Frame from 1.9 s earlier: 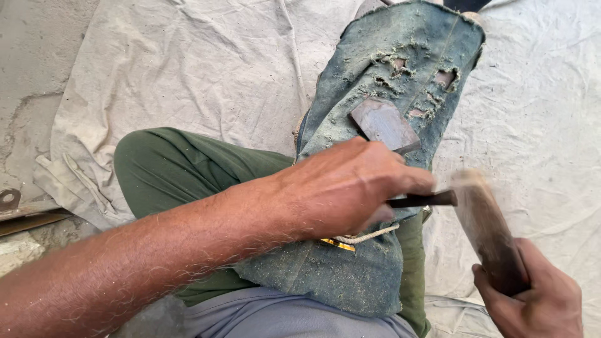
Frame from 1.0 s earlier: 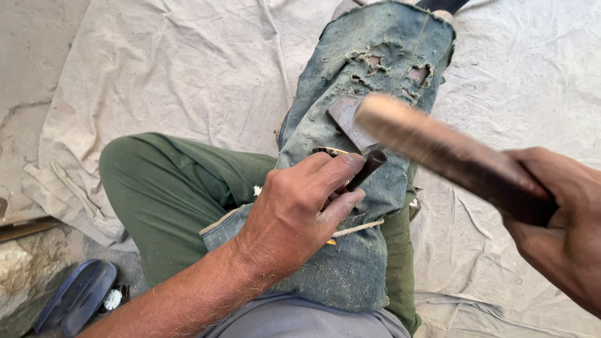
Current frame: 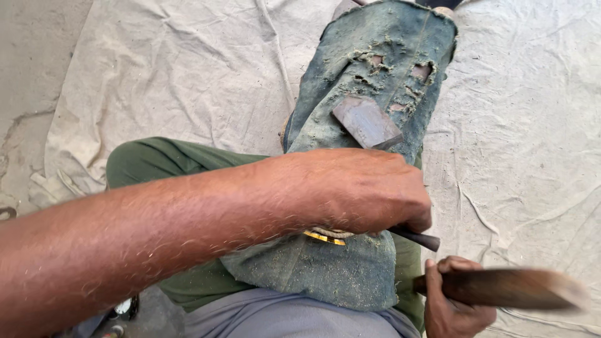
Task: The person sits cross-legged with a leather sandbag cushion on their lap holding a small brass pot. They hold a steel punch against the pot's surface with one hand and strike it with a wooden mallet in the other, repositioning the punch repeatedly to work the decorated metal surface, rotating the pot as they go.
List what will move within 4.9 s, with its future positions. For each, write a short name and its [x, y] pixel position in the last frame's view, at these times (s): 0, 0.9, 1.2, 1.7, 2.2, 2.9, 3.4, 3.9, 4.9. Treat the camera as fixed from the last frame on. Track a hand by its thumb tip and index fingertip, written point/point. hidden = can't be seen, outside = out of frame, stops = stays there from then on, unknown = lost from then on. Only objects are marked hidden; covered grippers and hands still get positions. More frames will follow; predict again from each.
wooden mallet: [502, 288] [482, 279] [536, 249] [575, 157] [544, 223] [447, 243] [482, 216] [526, 80] [450, 55]
steel punch: [411, 236] [403, 233] [379, 185] [373, 181] [401, 196] [395, 168] [376, 154] [358, 154] [316, 167]
left hand: [398, 229]/[397, 235] [382, 235]/[408, 233] [368, 216]/[383, 174] [369, 207]/[376, 166] [375, 214]/[395, 193] [375, 200]/[395, 163] [370, 189]/[376, 149] [357, 183]/[352, 142] [341, 182]/[324, 172]
right hand: [436, 259]/[453, 264] [447, 272]/[464, 276] [483, 262]/[518, 237] [499, 240]/[504, 252] [487, 266]/[511, 221] [432, 270]/[438, 247] [438, 261]/[454, 237] [505, 179]/[532, 116] [482, 151]/[490, 43]

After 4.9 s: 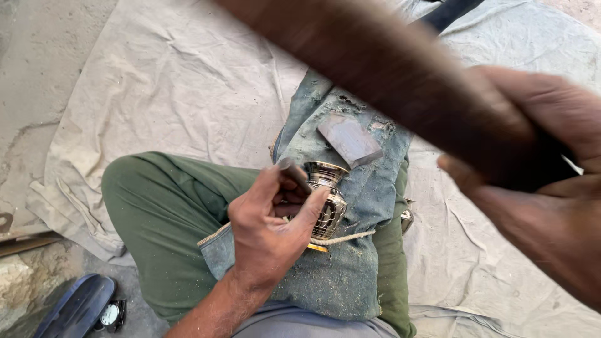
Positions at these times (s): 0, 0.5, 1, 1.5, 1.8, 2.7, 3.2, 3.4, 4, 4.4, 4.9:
wooden mallet: [404, 80] [369, 125] [395, 123] [443, 163] [484, 241] [507, 295] [519, 217] [522, 190] [462, 268] [465, 297] [492, 317]
steel punch: [299, 178] [306, 174] [335, 172] [357, 180] [383, 200] [386, 207] [373, 187] [364, 179] [392, 229] [392, 244] [401, 223]
left hand: [321, 192]/[306, 183] [329, 192]/[312, 174] [343, 199]/[331, 170] [353, 206]/[357, 173] [358, 215]/[390, 193] [363, 207]/[401, 199] [349, 212]/[373, 178] [351, 207]/[372, 168] [391, 225]/[383, 231] [386, 233]/[381, 244] [389, 223]/[398, 230]
right hand: [437, 163]/[433, 71] [448, 164]/[429, 95] [437, 182]/[434, 125] [451, 225]/[464, 190] [420, 276]/[437, 252] [436, 292]/[451, 290] [459, 277]/[471, 265] [458, 260]/[473, 250] [408, 284]/[422, 281] [412, 287]/[428, 288] [414, 289]/[422, 292]

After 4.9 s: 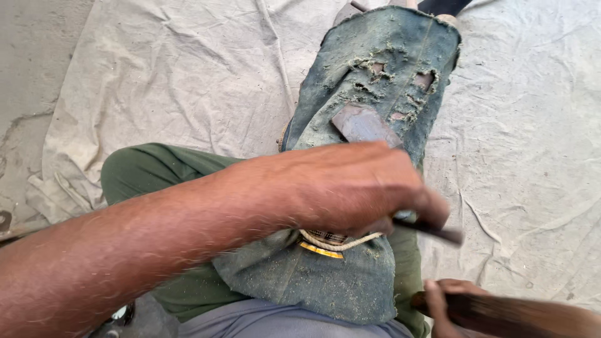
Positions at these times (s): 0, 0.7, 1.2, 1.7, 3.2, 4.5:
wooden mallet: [512, 316] [495, 256] [522, 244] [512, 151] [564, 138] [498, 30]
steel punch: [427, 229] [413, 197] [411, 195] [388, 170] [394, 175] [325, 157]
left hand: [414, 230]/[424, 236] [376, 215]/[426, 193] [379, 203]/[425, 185] [379, 197]/[398, 157] [378, 202]/[390, 170] [348, 183]/[326, 171]
right hand: [428, 285]/[437, 288] [427, 275]/[449, 265] [452, 259]/[477, 244] [491, 220]/[506, 202] [495, 208]/[511, 178] [540, 118]/[546, 58]

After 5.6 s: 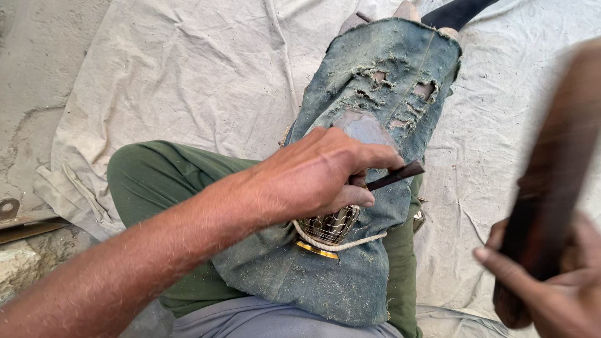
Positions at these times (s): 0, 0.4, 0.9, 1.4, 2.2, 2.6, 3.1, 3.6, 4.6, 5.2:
wooden mallet: [552, 183] [490, 203] [466, 96] [579, 239] [525, 315] outside [424, 243] [438, 243] [413, 243] [480, 232]
steel punch: [393, 177] [394, 184] [353, 158] [398, 192] [405, 233] [401, 245] [389, 149] [329, 136] [343, 142] [390, 172]
left hand: [376, 203]/[409, 161] [366, 208]/[401, 174] [355, 192]/[356, 155] [377, 215]/[411, 184] [375, 221]/[409, 230] [390, 236]/[399, 247] [401, 178]/[407, 136] [349, 152]/[345, 128] [361, 161]/[358, 137] [376, 204]/[390, 167]
right hand: [488, 254]/[524, 216] [485, 262]/[508, 214] [515, 182]/[531, 119] [526, 222]/[558, 182] [429, 307]/[452, 305] [416, 304]/[435, 303] [377, 276]/[384, 252] [364, 276]/[382, 249] [360, 270]/[373, 244] [426, 275]/[452, 226]

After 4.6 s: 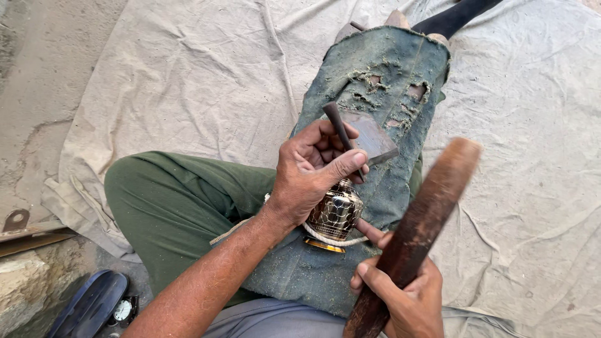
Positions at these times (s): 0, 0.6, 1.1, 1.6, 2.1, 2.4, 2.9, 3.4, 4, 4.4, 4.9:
wooden mallet: [415, 237] [479, 223] [467, 209] [508, 206] [462, 199] [482, 174] [535, 156] [455, 178] [468, 121] [477, 114] [425, 180]
steel punch: [345, 141] [390, 167] [400, 181] [398, 180] [391, 178] [385, 178] [381, 180] [367, 179] [357, 180] [352, 185] [346, 195]
left hand: [362, 157]/[358, 136] [378, 197]/[389, 162] [375, 205]/[410, 169] [377, 205]/[406, 170] [371, 206]/[395, 167] [372, 206]/[391, 168] [369, 208]/[382, 169] [361, 207]/[367, 169] [356, 208]/[351, 171] [355, 211]/[347, 179] [352, 212]/[343, 186]
right hand: [365, 265]/[377, 240] [430, 267]/[452, 219] [447, 255]/[464, 235] [453, 252]/[464, 225] [476, 242]/[485, 214] [477, 238]/[487, 204] [473, 221]/[485, 185] [491, 212]/[495, 184] [481, 196]/[482, 157] [490, 203]/[487, 154] [494, 217]/[489, 163]

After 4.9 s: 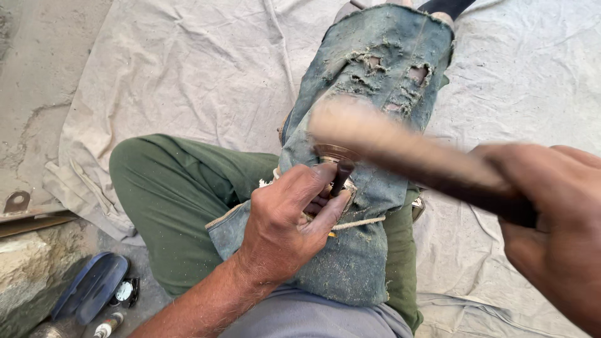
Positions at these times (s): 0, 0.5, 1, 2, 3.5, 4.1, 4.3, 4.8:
wooden mallet: [423, 164] [416, 171] [402, 183] [429, 99] [480, 115] [475, 155] [464, 175] [500, 190]
steel punch: [340, 178] [338, 186] [294, 173] [315, 143] [366, 154] [373, 159] [376, 168] [385, 179]
left hand: [346, 196]/[337, 169] [345, 197]/[337, 178] [299, 193]/[297, 164] [339, 164]/[318, 153] [363, 183]/[364, 143] [362, 191]/[369, 155] [364, 195]/[374, 160] [367, 206]/[385, 173]
right hand: [491, 203]/[489, 147] [501, 218]/[486, 164] [372, 240]/[370, 204] [509, 146]/[485, 75] [492, 200]/[500, 148] [486, 220]/[499, 164] [485, 229]/[498, 174] [460, 252]/[484, 213]

